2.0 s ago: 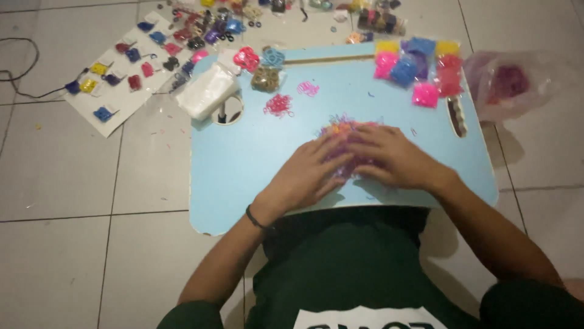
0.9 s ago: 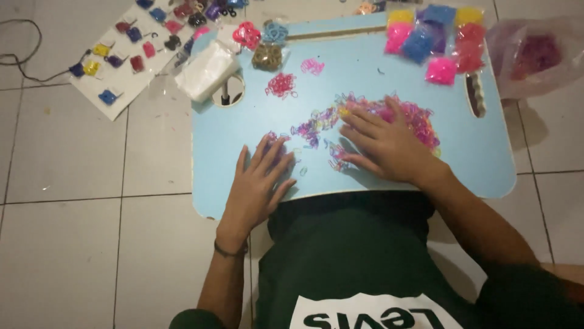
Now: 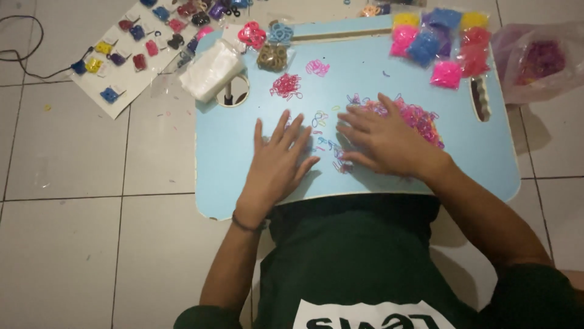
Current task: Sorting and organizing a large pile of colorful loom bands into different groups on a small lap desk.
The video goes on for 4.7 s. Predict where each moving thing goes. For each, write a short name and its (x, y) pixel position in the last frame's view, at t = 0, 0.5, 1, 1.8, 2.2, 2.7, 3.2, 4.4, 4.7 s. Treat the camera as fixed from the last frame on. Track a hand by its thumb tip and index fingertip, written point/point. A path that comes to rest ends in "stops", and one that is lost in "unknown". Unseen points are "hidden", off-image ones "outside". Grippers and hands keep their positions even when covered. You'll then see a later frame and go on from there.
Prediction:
left hand: (320, 159)/(313, 130) (314, 157)/(303, 129) (283, 161)/(290, 134) (303, 156)/(309, 137) (316, 149)/(319, 134) (277, 156)/(281, 137) (278, 153)/(282, 135) (286, 146)/(292, 129) (278, 146)/(283, 124)
right hand: (344, 159)/(336, 131) (334, 134)/(328, 112) (335, 166)/(323, 145) (336, 164)/(326, 148) (336, 152)/(329, 133) (336, 138)/(331, 122) (324, 106)/(322, 102) (335, 151)/(314, 137) (341, 148)/(321, 138)

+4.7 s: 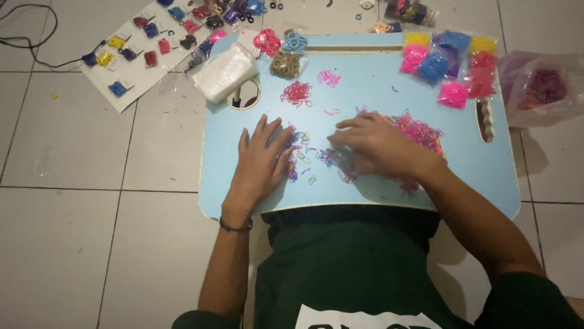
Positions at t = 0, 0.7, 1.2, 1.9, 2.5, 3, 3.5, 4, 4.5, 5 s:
small clump of purple and blue loom bands: (295, 152) (296, 145) (313, 145) (315, 149) (310, 148) (298, 156) stops
left hand: (289, 151)/(295, 129) (322, 164)/(325, 151) (321, 162)/(325, 152) (285, 147)/(295, 131) (288, 145)/(292, 133) (284, 151)/(292, 135) (282, 150)/(288, 137) (284, 150)/(288, 137) (276, 150)/(285, 139) (260, 151)/(275, 133)
right hand: (351, 157)/(332, 146) (349, 158)/(333, 150) (342, 148)/(324, 143) (327, 171)/(312, 153) (324, 174)/(315, 153) (303, 152)/(293, 125) (323, 128)/(324, 111) (363, 73)/(369, 54) (375, 70)/(367, 56) (324, 163)/(311, 157)

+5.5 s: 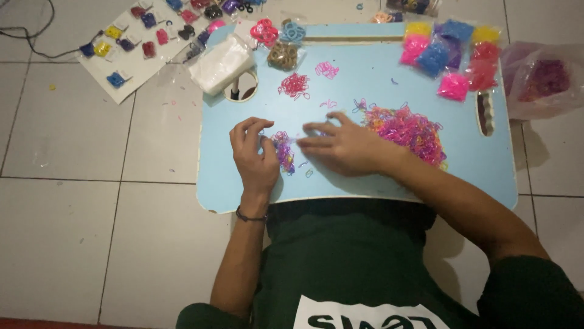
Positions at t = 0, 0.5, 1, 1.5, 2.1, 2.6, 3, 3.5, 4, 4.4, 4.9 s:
left hand: (261, 141)/(274, 124) (287, 144)/(300, 131) (286, 145)/(300, 132) (285, 143)/(297, 138) (291, 144)/(303, 139) (287, 143)/(300, 137) (278, 141)/(288, 128) (271, 141)/(280, 136) (281, 141)/(291, 140) (285, 142)/(294, 134) (293, 147)/(303, 138)
right hand: (318, 155)/(303, 151) (332, 132)/(314, 129) (313, 144)/(305, 126) (316, 146)/(309, 130) (327, 148)/(314, 143) (320, 147)/(312, 126) (336, 107)/(349, 65) (312, 149)/(302, 129) (310, 158)/(296, 138) (311, 153)/(304, 137) (313, 145)/(307, 128)

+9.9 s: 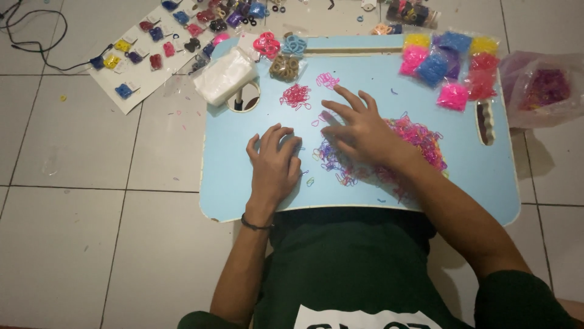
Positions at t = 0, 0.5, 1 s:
left hand: (293, 154)/(302, 141) (303, 161)/(317, 146) (305, 163)/(318, 147)

